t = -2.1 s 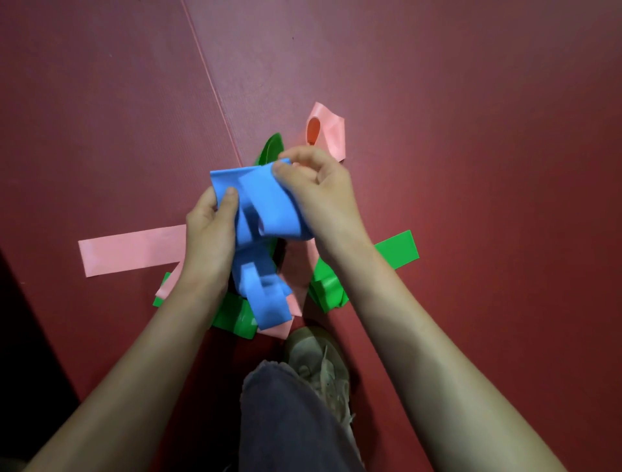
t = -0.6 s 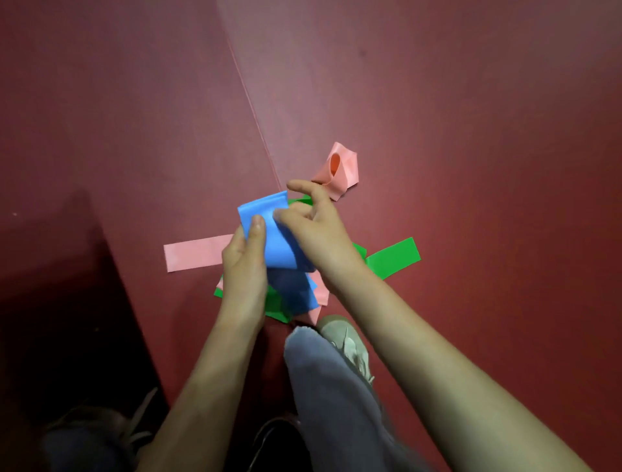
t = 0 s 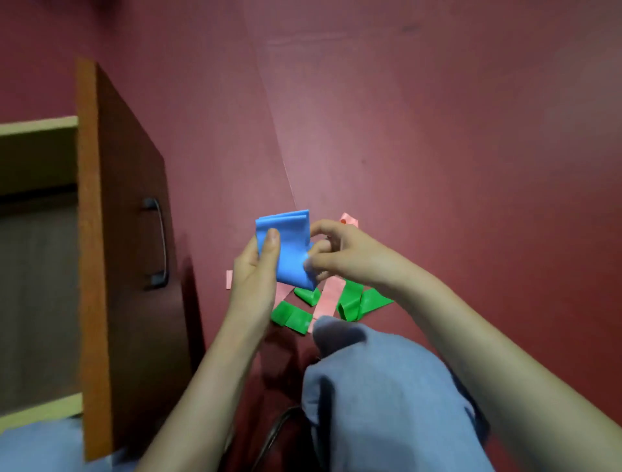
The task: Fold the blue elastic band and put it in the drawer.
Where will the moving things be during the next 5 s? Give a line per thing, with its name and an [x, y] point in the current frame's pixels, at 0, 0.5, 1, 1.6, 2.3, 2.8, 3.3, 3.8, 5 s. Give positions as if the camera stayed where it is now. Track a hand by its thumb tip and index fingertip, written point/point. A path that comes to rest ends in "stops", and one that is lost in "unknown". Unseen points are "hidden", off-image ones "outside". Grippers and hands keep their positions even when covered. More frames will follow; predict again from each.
blue elastic band: [290, 248] [254, 356] outside hidden hidden outside hidden hidden outside
left hand: [273, 228]/[294, 232] [199, 293]/[233, 328] outside unknown
right hand: [307, 265]/[297, 249] [254, 375]/[255, 284] outside unknown

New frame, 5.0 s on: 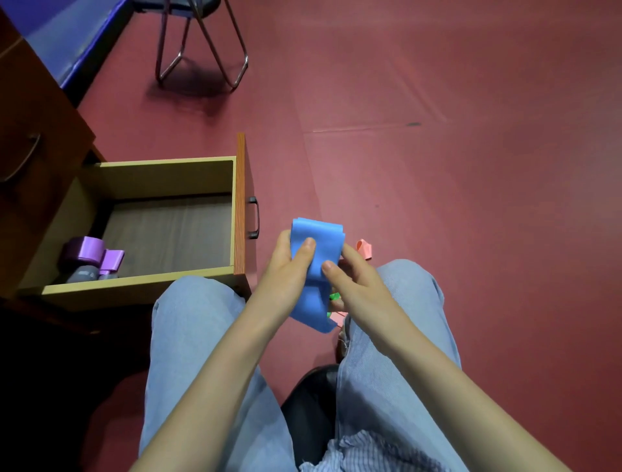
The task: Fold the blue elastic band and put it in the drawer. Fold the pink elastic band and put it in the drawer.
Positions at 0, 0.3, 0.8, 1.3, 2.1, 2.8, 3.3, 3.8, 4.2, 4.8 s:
blue elastic band: [317, 268] [319, 263] [301, 285] [292, 271] [191, 200] [109, 209] [101, 225] [107, 219] [113, 188] hidden
left hand: [311, 234]/[316, 234] [312, 240]/[324, 242] [286, 219]/[327, 250] [299, 244]/[297, 223] [209, 206]/[206, 192] [104, 215]/[104, 211] unknown
right hand: [319, 262]/[307, 241] [332, 251]/[330, 224] [328, 284]/[313, 276] [302, 276]/[305, 249] [224, 219]/[222, 220] [130, 219]/[133, 221] [114, 233]/[112, 232] [118, 213]/[122, 206] [228, 179]/[211, 175] [371, 253]/[363, 249]

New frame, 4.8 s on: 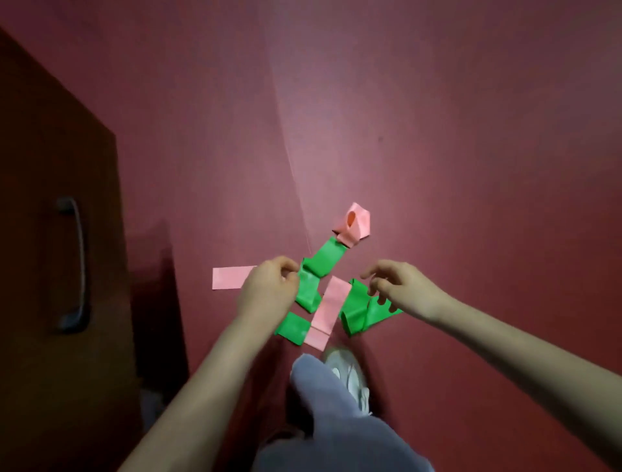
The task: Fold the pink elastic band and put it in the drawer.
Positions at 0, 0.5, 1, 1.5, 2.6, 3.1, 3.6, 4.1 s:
pink elastic band: [328, 309] [328, 309] [325, 311] [333, 282] [339, 274] [342, 254] [338, 257] [346, 253]
left hand: [289, 274]/[298, 270] [280, 299]/[262, 282] [287, 287]/[283, 290] [332, 257]/[317, 241] [343, 263]/[340, 262] [342, 247]/[343, 242] [332, 251]/[336, 241] [346, 252]/[354, 244]
right hand: [376, 280]/[362, 279] [336, 278]/[325, 278] [326, 300]/[317, 291] [333, 279]/[326, 275] [354, 227]/[358, 225] [357, 240]/[357, 240] [353, 240]/[355, 235] [356, 235]/[358, 224]

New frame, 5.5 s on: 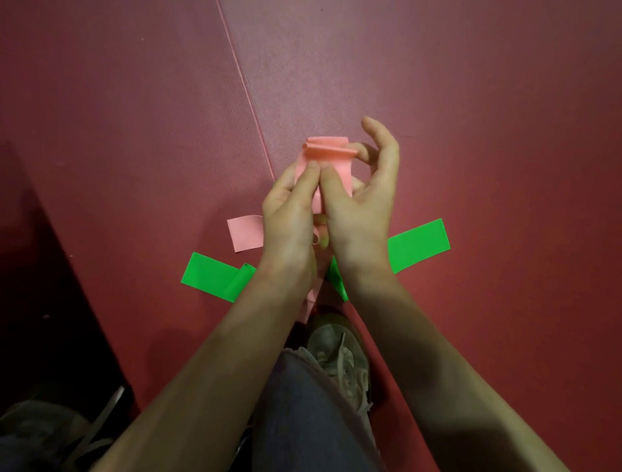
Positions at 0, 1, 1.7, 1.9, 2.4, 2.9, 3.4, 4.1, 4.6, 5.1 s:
pink elastic band: [326, 170] [293, 185] [295, 191] [295, 196] [294, 208] [299, 216] [289, 211] [311, 191] [323, 176] hidden
left hand: [318, 165]/[335, 158] [280, 121]/[287, 102] [285, 168]/[299, 157] [284, 170]/[297, 162] [284, 182]/[295, 175] [293, 176]/[304, 176] [293, 191]/[301, 189] [302, 135]/[318, 137] [310, 116]/[347, 124] unknown
right hand: [316, 165]/[357, 116] [272, 246]/[271, 245] [334, 257]/[326, 241] [315, 290]/[317, 279] [313, 279]/[315, 278] [312, 204]/[316, 206] [305, 183]/[317, 151] [311, 229]/[310, 239] [310, 236]/[326, 142] unknown

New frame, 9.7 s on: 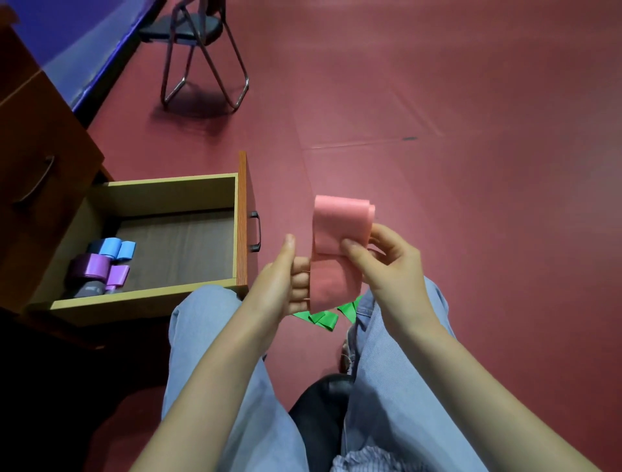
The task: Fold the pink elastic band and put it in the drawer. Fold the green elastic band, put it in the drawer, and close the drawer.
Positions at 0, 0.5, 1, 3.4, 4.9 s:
pink elastic band: [338, 248] [324, 281] [310, 267] [125, 230] hidden
left hand: [294, 231]/[336, 261] [304, 230]/[328, 243] [309, 239]/[304, 217] [115, 233]/[110, 225] [340, 279]/[341, 277]
right hand: [340, 241]/[341, 229] [339, 285]/[315, 268] [322, 256]/[310, 248] [127, 225]/[126, 226] [371, 273]/[364, 267]

